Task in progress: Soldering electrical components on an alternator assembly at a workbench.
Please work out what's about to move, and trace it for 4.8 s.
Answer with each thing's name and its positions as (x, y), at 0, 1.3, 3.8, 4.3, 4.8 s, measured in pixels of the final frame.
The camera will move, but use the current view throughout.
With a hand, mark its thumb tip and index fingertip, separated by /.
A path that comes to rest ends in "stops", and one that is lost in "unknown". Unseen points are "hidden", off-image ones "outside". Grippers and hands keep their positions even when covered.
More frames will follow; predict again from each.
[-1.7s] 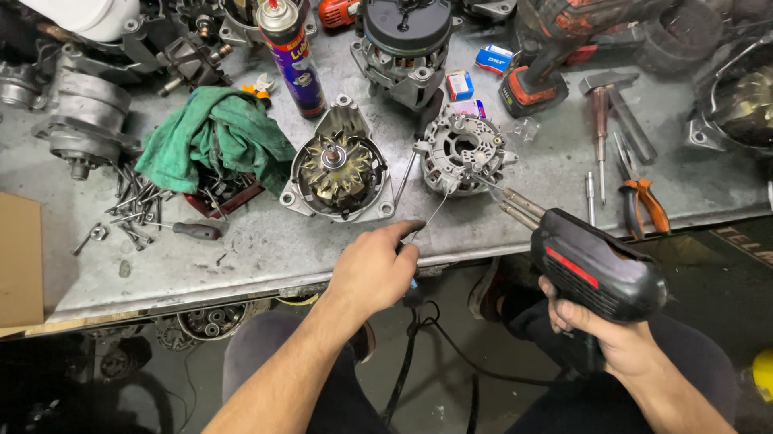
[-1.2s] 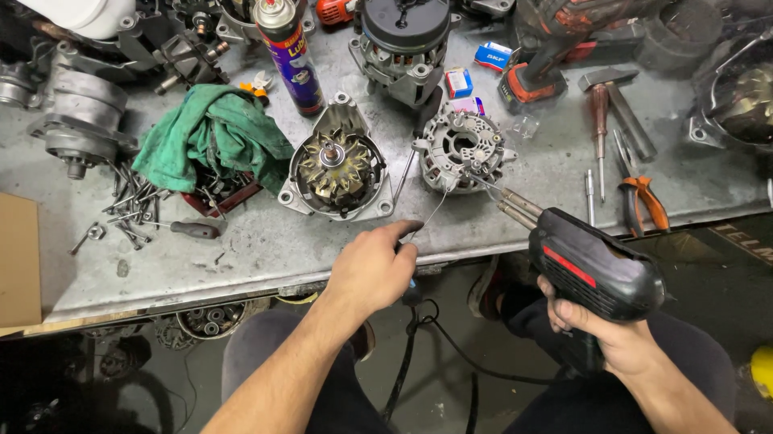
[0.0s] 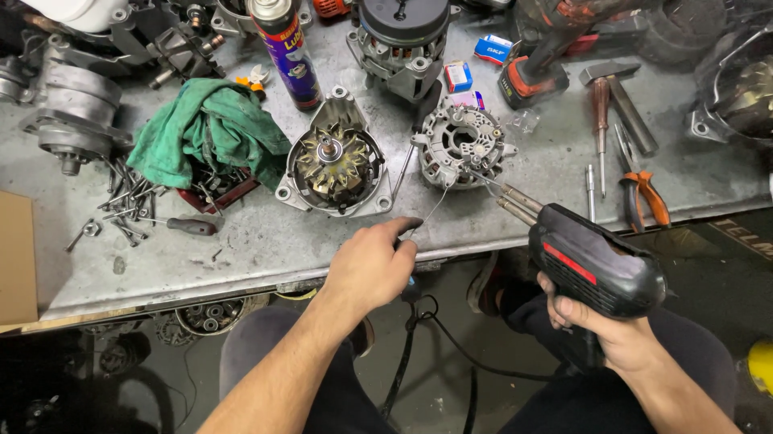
black soldering gun with red label: (594, 262) (596, 261) hidden hidden (643, 291)
blue spool of solder wire: (409, 281) (410, 281) (411, 179) (387, 243) (374, 254)
silver alternator rectifier and stator assembly: (463, 146) (463, 146) (463, 174) stops
left hand: (402, 249)/(413, 226) (403, 248)/(415, 226) (449, 195)/(404, 144) (376, 202)/(380, 188) (364, 220)/(386, 202)

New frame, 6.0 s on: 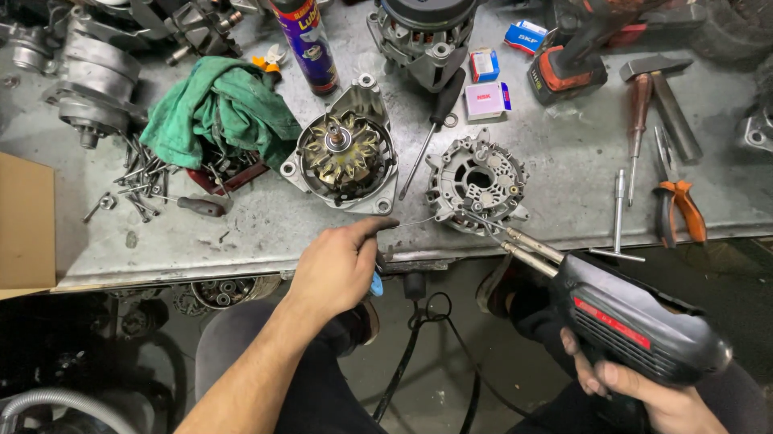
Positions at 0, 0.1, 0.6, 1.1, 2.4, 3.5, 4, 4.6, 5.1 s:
black soldering gun with red label: (634, 319) (633, 320) (635, 317) (636, 314) (639, 316) (633, 322) (648, 330) (626, 342) (625, 342)
right hand: (601, 372)/(580, 302) (599, 372)/(581, 300) (601, 368)/(577, 301) (597, 366)/(581, 292) (605, 371)/(580, 301) (587, 375)/(573, 307) (600, 384)/(586, 323) (578, 390)/(568, 352) (573, 392)/(568, 342)

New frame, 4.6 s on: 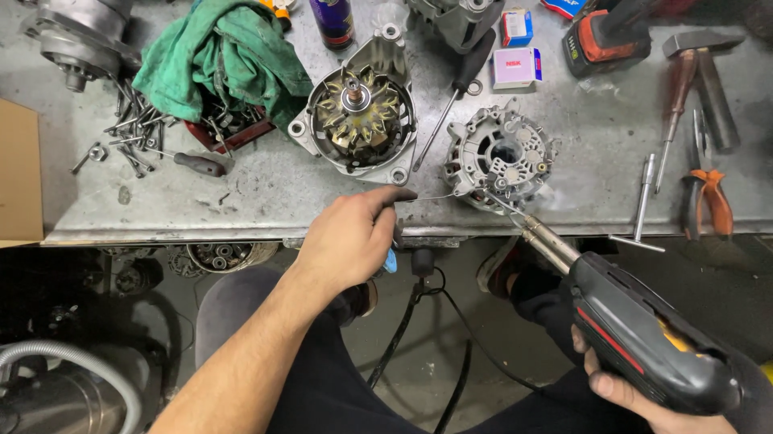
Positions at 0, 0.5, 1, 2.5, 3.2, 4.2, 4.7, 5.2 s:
black soldering gun with red label: (649, 334) (647, 333) (652, 331) (704, 342) (749, 306) (754, 318) (737, 340) (723, 325)
blue spool of solder wire: (389, 259) (388, 259) (389, 258) (374, 244) (394, 260) (413, 268) (426, 269) (437, 237)
left hand: (384, 217)/(407, 200) (383, 216)/(407, 200) (383, 215)/(405, 199) (376, 195)/(400, 181) (403, 172)/(402, 211) (424, 218)/(453, 203) (446, 215)/(457, 203) (451, 195)/(453, 183)
right hand: (592, 379)/(584, 340) (586, 380)/(585, 330) (591, 378)/(585, 325) (644, 381)/(619, 292) (725, 371)/(635, 293) (729, 380)/(672, 290) (710, 396)/(665, 298) (700, 381)/(650, 302)

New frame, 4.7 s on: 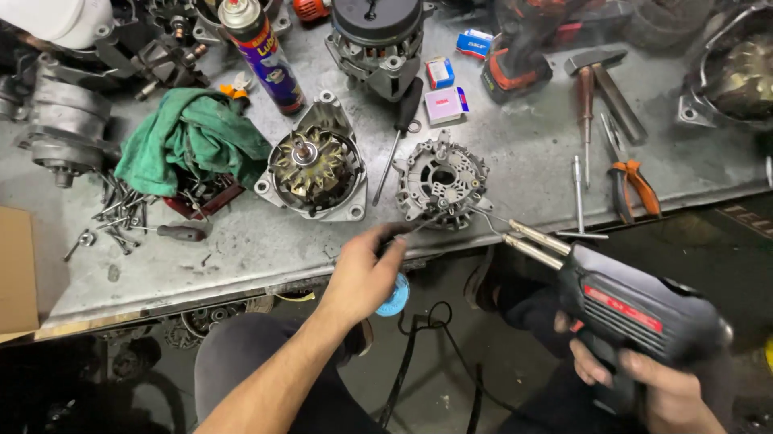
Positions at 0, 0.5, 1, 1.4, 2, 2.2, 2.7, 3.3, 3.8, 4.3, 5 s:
black soldering gun with red label: (638, 307) (633, 299) (632, 291) (643, 293) (649, 292) (636, 289) (635, 285) (615, 282) stops
blue spool of solder wire: (391, 294) (401, 266) (398, 270) (414, 274) (401, 254) (407, 271) (397, 250) (408, 245) stops
silver alternator rectifier and stator assembly: (442, 183) (442, 183) (442, 183) (442, 183) (451, 170) stops
left hand: (400, 244)/(410, 234) (404, 227)/(407, 217) (405, 223)/(401, 220) (418, 224)/(420, 226) (404, 201)/(404, 204) (417, 218)/(413, 217) (397, 199)/(391, 202) (406, 197)/(397, 203) stops
right hand: (624, 358)/(584, 284) (624, 350)/(580, 291) (625, 340)/(584, 279) (644, 343)/(588, 303) (648, 344)/(588, 298) (640, 342)/(584, 282) (627, 334)/(587, 271) (605, 329)/(570, 274) stops

